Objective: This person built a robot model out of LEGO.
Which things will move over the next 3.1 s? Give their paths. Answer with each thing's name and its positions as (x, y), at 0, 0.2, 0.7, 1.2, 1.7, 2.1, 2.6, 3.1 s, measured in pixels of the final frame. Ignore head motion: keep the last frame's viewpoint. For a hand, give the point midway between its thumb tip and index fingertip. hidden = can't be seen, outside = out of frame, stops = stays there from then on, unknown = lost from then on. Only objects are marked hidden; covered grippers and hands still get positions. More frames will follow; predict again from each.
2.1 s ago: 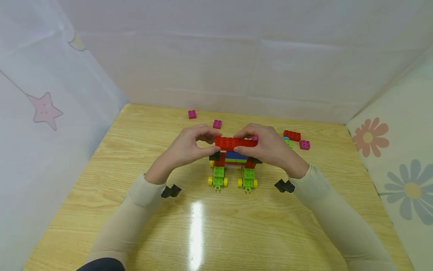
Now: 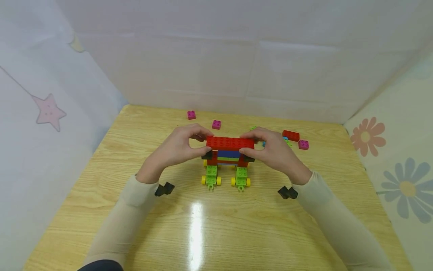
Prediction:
left hand: (206, 144) (211, 144) (217, 143) (216, 143) (215, 142) stops
right hand: (234, 145) (232, 146) (228, 144) (227, 143) (230, 142) (235, 143) (244, 144) (261, 140)

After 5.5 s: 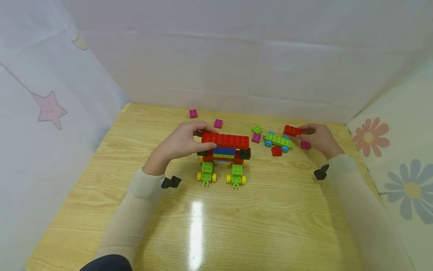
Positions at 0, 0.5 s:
red 2x4 LEGO brick: (292, 131) (277, 124)
right hand: (291, 132) (276, 126)

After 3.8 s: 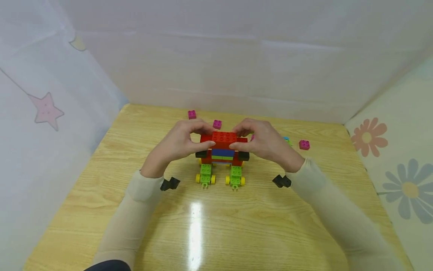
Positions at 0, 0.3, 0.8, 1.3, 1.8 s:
left hand: (209, 139) (209, 140) (213, 140) (221, 140) (219, 139)
right hand: (225, 141) (225, 141) (224, 142) (225, 142) (240, 139)

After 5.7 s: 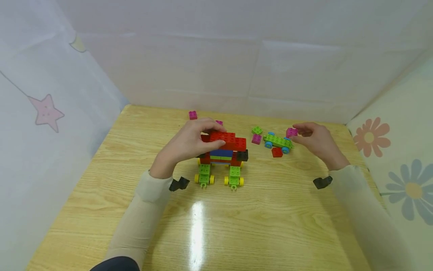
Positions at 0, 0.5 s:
pink 2x2 LEGO brick: (292, 132) (276, 131)
right hand: (286, 132) (268, 133)

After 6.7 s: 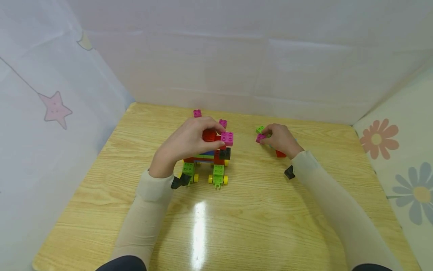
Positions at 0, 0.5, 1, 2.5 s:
pink 2x2 LEGO brick: (260, 138) (261, 137) (262, 136) (242, 127)
right hand: (255, 138) (256, 139) (255, 138) (236, 129)

